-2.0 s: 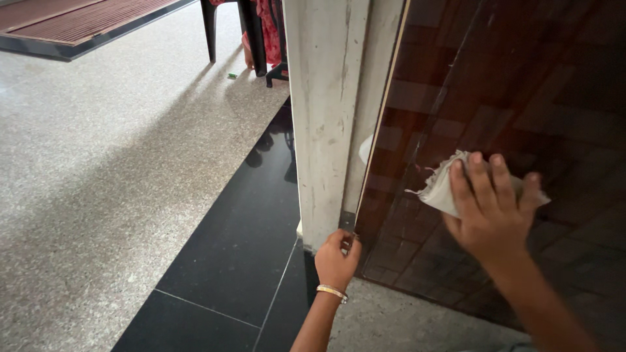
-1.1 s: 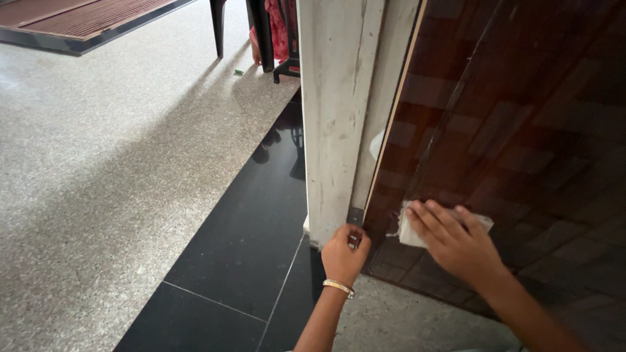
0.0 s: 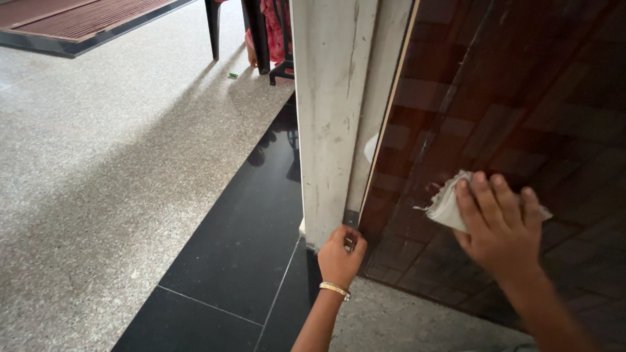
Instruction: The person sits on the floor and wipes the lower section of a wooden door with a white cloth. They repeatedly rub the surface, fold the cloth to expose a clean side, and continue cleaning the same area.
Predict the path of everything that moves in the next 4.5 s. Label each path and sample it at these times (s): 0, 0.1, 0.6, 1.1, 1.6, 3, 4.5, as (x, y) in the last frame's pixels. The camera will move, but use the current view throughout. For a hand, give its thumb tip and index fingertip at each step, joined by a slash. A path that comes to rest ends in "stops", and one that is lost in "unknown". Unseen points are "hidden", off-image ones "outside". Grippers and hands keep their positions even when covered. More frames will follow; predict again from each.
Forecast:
white folded cloth: (474, 205) (464, 213) (478, 200) (473, 209) (460, 210) (460, 205) (407, 259)
right hand: (449, 216)/(461, 185) (443, 224)/(449, 194) (460, 210)/(471, 181) (456, 221)/(451, 194) (452, 223)/(442, 197) (450, 218)/(441, 191) (404, 264)/(382, 246)

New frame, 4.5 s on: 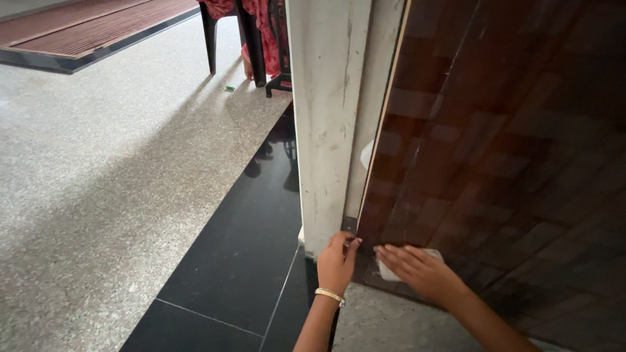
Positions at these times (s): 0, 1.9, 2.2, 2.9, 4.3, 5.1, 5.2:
white folded cloth: (406, 264) hidden outside (518, 181) (488, 78) (472, 105) (470, 65)
left hand: (358, 240)/(351, 238) (358, 240)/(349, 238) (347, 238)/(342, 235) (459, 228)/(438, 203) (517, 107)/(504, 59) (475, 108)/(466, 50) (473, 61)/(443, 3)

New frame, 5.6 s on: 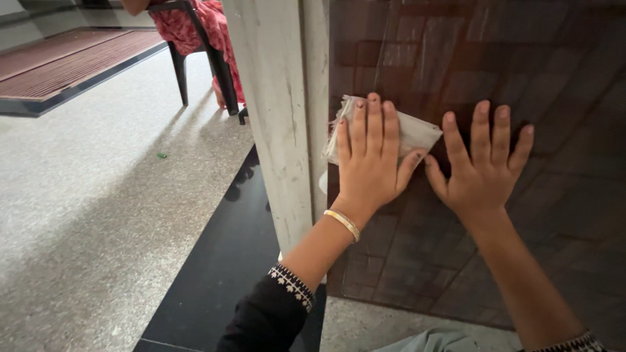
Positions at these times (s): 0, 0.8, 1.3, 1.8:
white folded cloth: (379, 134) (348, 156) (340, 198) (348, 106)
left hand: (416, 144)/(387, 97) (365, 158)/(325, 123) (357, 202)/(325, 174) (381, 97)/(312, 60)

